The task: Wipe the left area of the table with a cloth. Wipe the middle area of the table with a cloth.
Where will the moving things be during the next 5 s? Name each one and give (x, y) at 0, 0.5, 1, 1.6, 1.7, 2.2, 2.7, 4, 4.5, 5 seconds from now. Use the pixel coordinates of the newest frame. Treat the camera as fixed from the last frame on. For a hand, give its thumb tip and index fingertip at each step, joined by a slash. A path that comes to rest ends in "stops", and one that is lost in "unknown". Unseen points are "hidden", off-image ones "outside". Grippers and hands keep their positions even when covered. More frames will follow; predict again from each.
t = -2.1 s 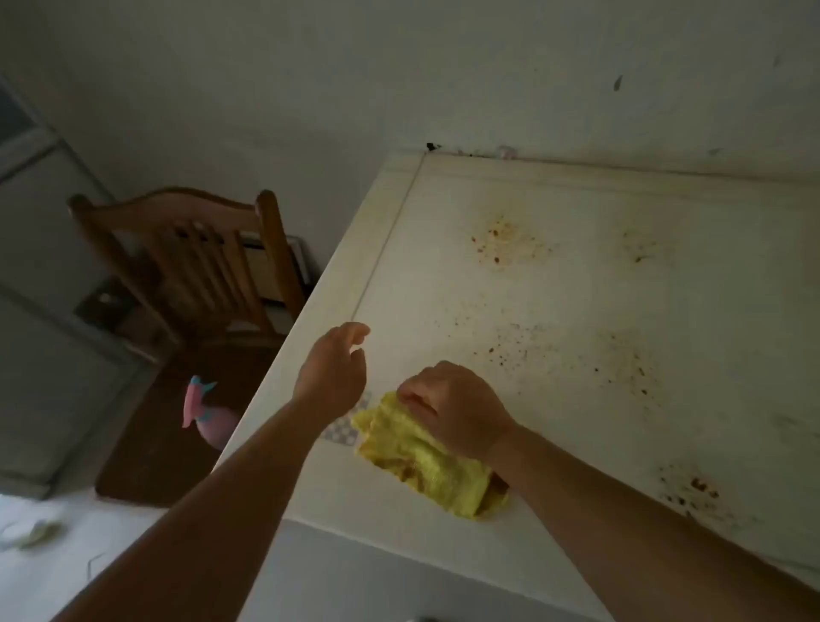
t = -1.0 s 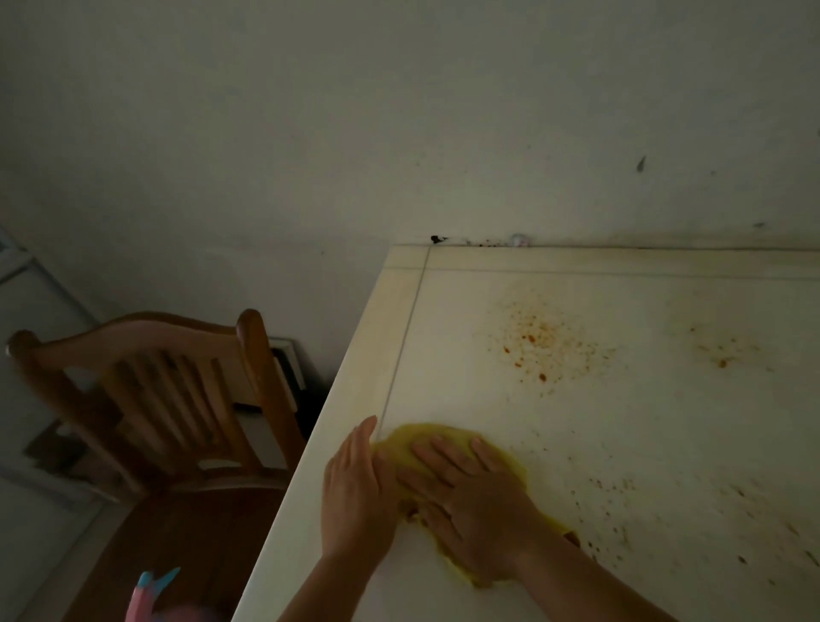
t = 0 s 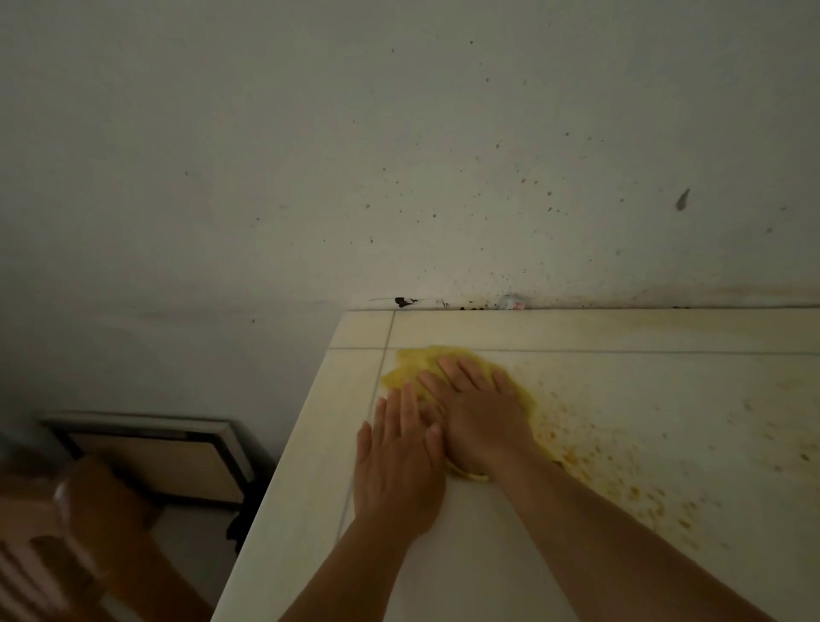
yellow cloth: (461, 407) (480, 351) (608, 370) (615, 603) outside hidden hidden outside (715, 379) (731, 346)
left hand: (432, 424)/(403, 375) (445, 417)/(422, 375) (445, 424)/(442, 418) (450, 534)/(446, 505) (453, 603)/(455, 566) outside outside (730, 573)/(682, 491) (727, 536)/(687, 492) (710, 461)/(685, 478)
right hand: (424, 399)/(420, 365) (453, 342)/(462, 317) (584, 362)/(566, 338) (596, 616)/(546, 609) outside unknown

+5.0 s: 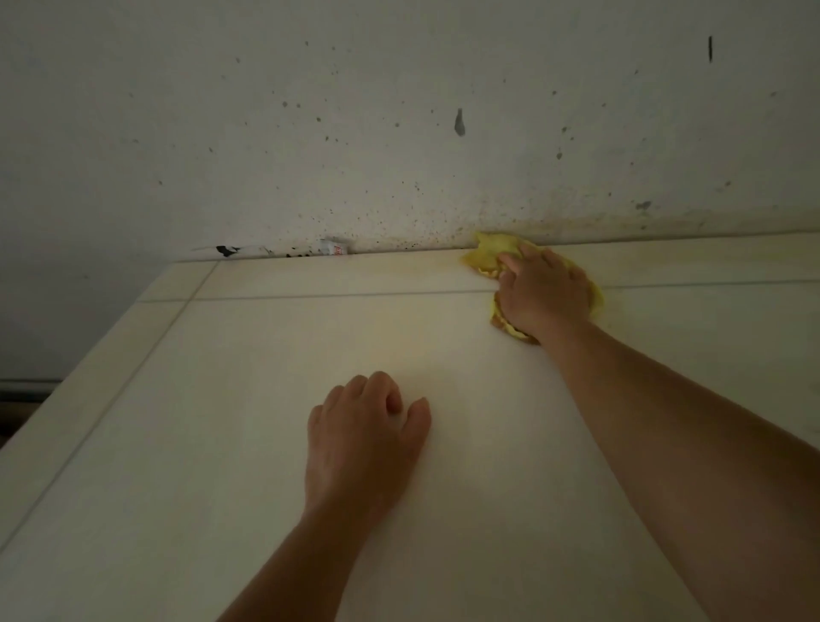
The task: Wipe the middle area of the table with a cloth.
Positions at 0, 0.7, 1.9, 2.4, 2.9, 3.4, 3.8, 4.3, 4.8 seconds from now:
yellow cloth: (530, 283) (657, 418) hidden hidden outside outside (769, 349) outside outside
left hand: (421, 396)/(397, 414) (425, 418)/(405, 410) unknown
right hand: (505, 271)/(502, 253) (624, 415)/(583, 380) unknown

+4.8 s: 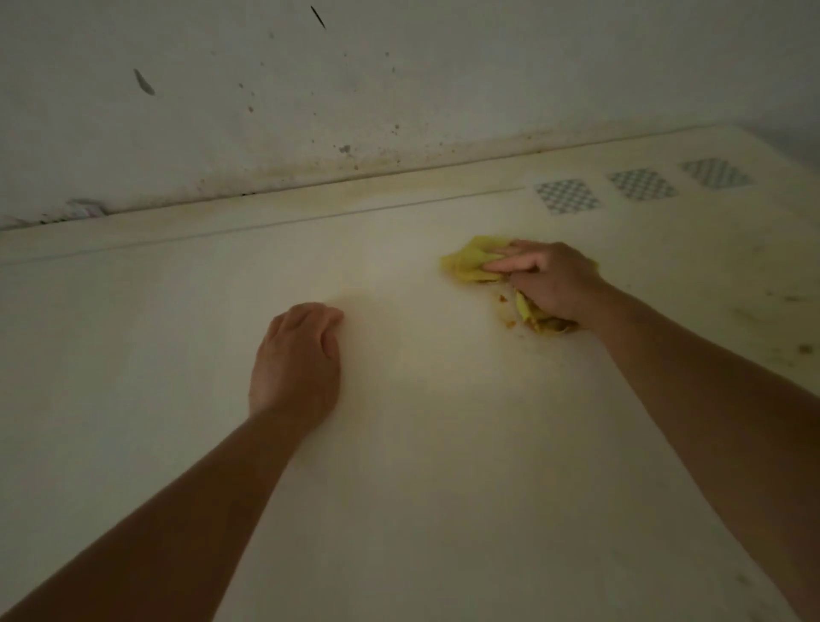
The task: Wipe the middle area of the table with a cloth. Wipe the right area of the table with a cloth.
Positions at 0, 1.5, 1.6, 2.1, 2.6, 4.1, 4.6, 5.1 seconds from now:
yellow cloth: (519, 280) outside outside outside (780, 487) (577, 189) (636, 164) (719, 184)
left hand: (328, 325)/(338, 313) outside/(501, 621) outside outside/(575, 573) (596, 400)/(588, 372) (571, 274)/(552, 236) (569, 276)/(548, 239) (572, 273)/(559, 255)
right hand: (507, 273)/(479, 263) outside outside outside (778, 480)/(705, 468) (562, 182)/(543, 167) (626, 155)/(611, 149) (712, 177)/(682, 159)

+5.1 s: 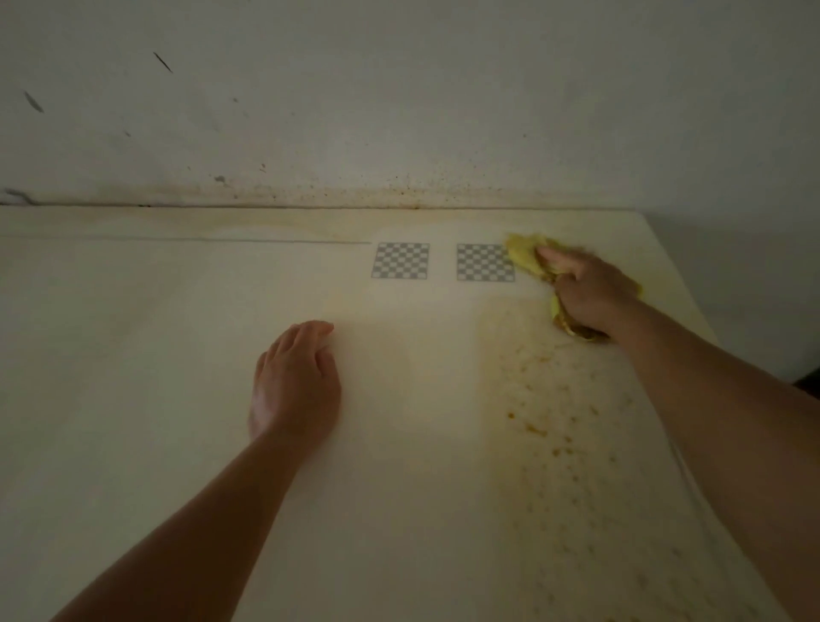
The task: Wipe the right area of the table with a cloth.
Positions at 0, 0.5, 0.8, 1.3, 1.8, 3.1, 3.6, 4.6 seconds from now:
yellow cloth: (569, 282) (508, 520) outside outside outside (616, 256) (663, 310) outside
left hand: (320, 350)/(328, 327) (320, 419)/(340, 404) (336, 567)/(365, 535) outside outside (551, 337)/(546, 321) (549, 338)/(542, 328) outside/(566, 604)
right hand: (559, 273)/(537, 247) (512, 497)/(470, 500) outside outside outside (604, 247)/(597, 224) (673, 307)/(680, 279) outside

